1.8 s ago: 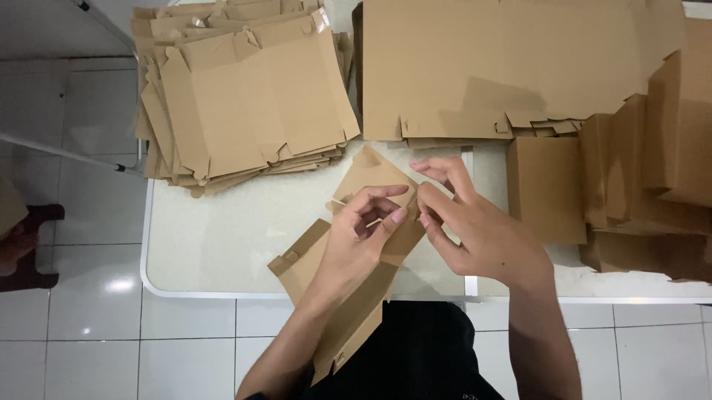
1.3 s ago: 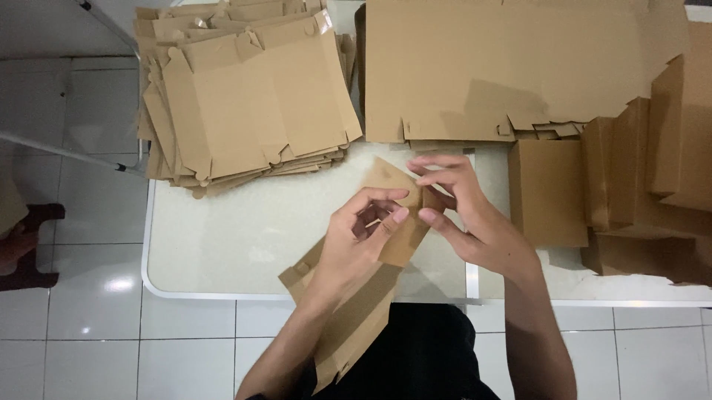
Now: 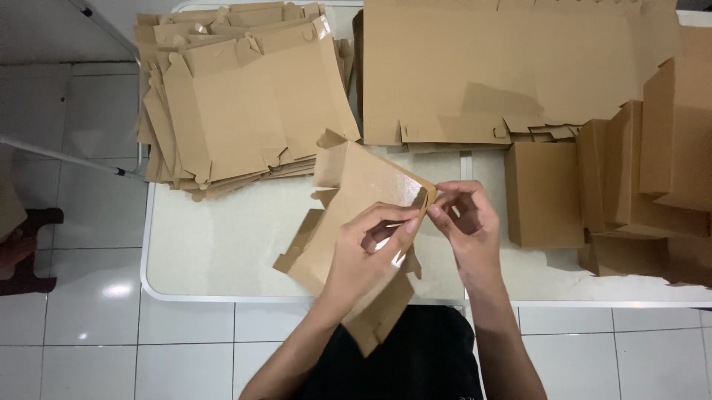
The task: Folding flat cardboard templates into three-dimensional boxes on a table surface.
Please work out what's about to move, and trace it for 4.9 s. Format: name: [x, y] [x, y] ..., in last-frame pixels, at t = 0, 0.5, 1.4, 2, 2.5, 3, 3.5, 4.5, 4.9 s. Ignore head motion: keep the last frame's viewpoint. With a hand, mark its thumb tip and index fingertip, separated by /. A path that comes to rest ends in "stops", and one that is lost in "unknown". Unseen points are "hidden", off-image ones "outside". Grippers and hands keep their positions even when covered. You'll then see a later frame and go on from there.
brown cardboard box template: [356, 228] [363, 249] [381, 237] [393, 223] [421, 218] [428, 219] [428, 215] [441, 215] [439, 244]
left hand: [417, 225]/[417, 213] [431, 231]/[436, 219] [411, 226]/[424, 239] [403, 220]/[405, 222] [396, 243]/[391, 247] [311, 200]/[336, 204] [308, 180]/[327, 155] [401, 247]/[401, 249] [409, 265]/[411, 219]
right hand: [427, 206]/[440, 186] [435, 209]/[440, 213] [407, 225]/[422, 200] [408, 228]/[429, 190] [475, 259]/[468, 180] [519, 235]/[520, 222] [517, 249]/[524, 241] [436, 238]/[438, 241] [429, 230]/[413, 231]

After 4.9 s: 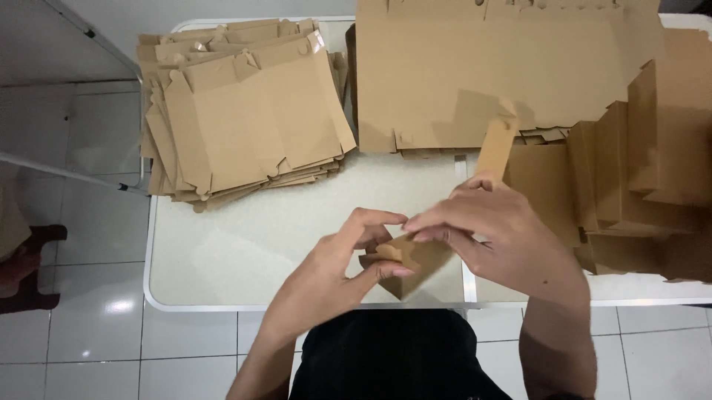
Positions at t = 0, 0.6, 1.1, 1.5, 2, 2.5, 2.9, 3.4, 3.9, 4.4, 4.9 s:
brown cardboard box template: [434, 244] [427, 250] [422, 243] [428, 186] [327, 184] [345, 209] [344, 205] [350, 194] [355, 195] [354, 199] [356, 206]
left hand: [405, 266]/[406, 222] [398, 272]/[385, 272] [403, 267]/[396, 256] [398, 261]/[388, 264] [405, 250]/[400, 248] [388, 242]/[402, 227] [396, 233]/[395, 217] [387, 224]/[384, 228] [393, 225]/[390, 228] [399, 228]/[395, 227] [399, 234]/[392, 228]
right hand: [424, 232]/[408, 233] [398, 244]/[398, 245] [405, 233]/[373, 239] [405, 283]/[417, 248] [417, 269]/[440, 243] [419, 258]/[429, 229] [407, 244]/[420, 218] [427, 259]/[442, 256] [412, 246]/[429, 243] [419, 247]/[437, 242] [424, 243]/[441, 236]

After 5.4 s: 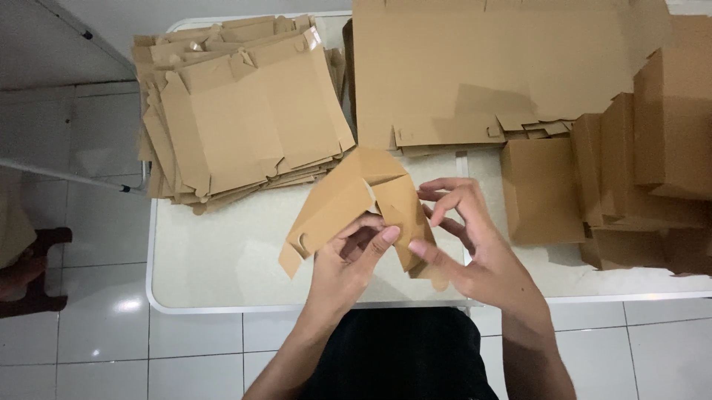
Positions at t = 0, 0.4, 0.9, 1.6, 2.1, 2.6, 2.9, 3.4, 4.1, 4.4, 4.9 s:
left hand: [395, 232]/[390, 236] [380, 220]/[377, 225] [395, 233]/[387, 213] [400, 239]/[393, 227] [401, 238]/[392, 231] [404, 241]/[394, 236] [413, 244]/[407, 235] [407, 239]/[408, 221] [412, 242]/[416, 220] [405, 232]/[403, 218] [418, 239]/[405, 234]
right hand: [414, 247]/[435, 227] [434, 253]/[434, 236] [422, 235]/[434, 242] [426, 227]/[439, 241] [426, 233]/[441, 247] [426, 236]/[443, 250] [435, 226]/[448, 241] [433, 230]/[441, 237] [429, 227]/[432, 216] [433, 234]/[438, 232] [414, 233]/[438, 210]

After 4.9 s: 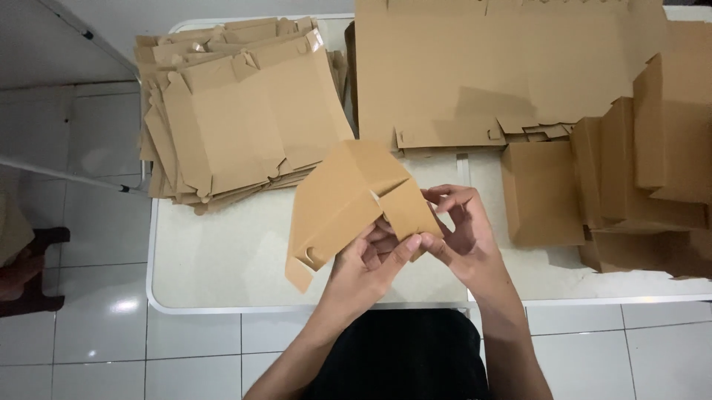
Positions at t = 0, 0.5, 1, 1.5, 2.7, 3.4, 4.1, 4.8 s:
brown cardboard box template: [362, 200] [371, 195] [366, 194] [382, 196] [380, 215] [368, 225] [355, 225] [407, 223]
left hand: [421, 240]/[408, 236] [420, 239]/[423, 217] [417, 228]/[410, 209] [409, 215]/[396, 189] [421, 252]/[405, 213] [382, 230]/[360, 197] [390, 233]/[377, 207] [374, 192]/[339, 154]
right hand: [417, 235]/[440, 212] [421, 218]/[441, 190] [423, 228]/[425, 207] [413, 228]/[437, 191] [417, 255]/[440, 201] [433, 187]/[429, 179] [407, 254]/[421, 210] [461, 209]/[475, 175]

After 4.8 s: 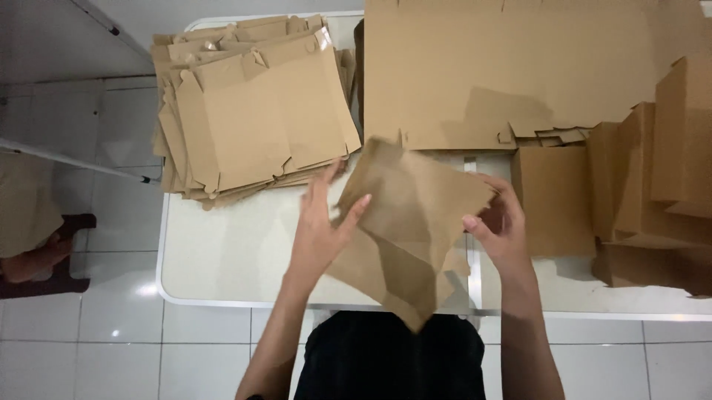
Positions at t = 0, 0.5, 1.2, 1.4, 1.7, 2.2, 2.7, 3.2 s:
brown cardboard box template: [406, 228] [387, 193] [404, 205] [406, 207] stops
left hand: [372, 196]/[339, 156] [339, 180]/[334, 170] [342, 202]/[348, 193] [353, 211]/[356, 206] [381, 237]/[367, 202] [379, 233]/[369, 202] [379, 233]/[369, 202] [380, 235]/[368, 209]
right hand: [462, 215]/[479, 180] [440, 207]/[454, 179] [454, 201]/[461, 183] [442, 212]/[445, 210] [413, 218]/[424, 193] [424, 218]/[459, 199] [427, 217]/[461, 188] [424, 217]/[447, 191]

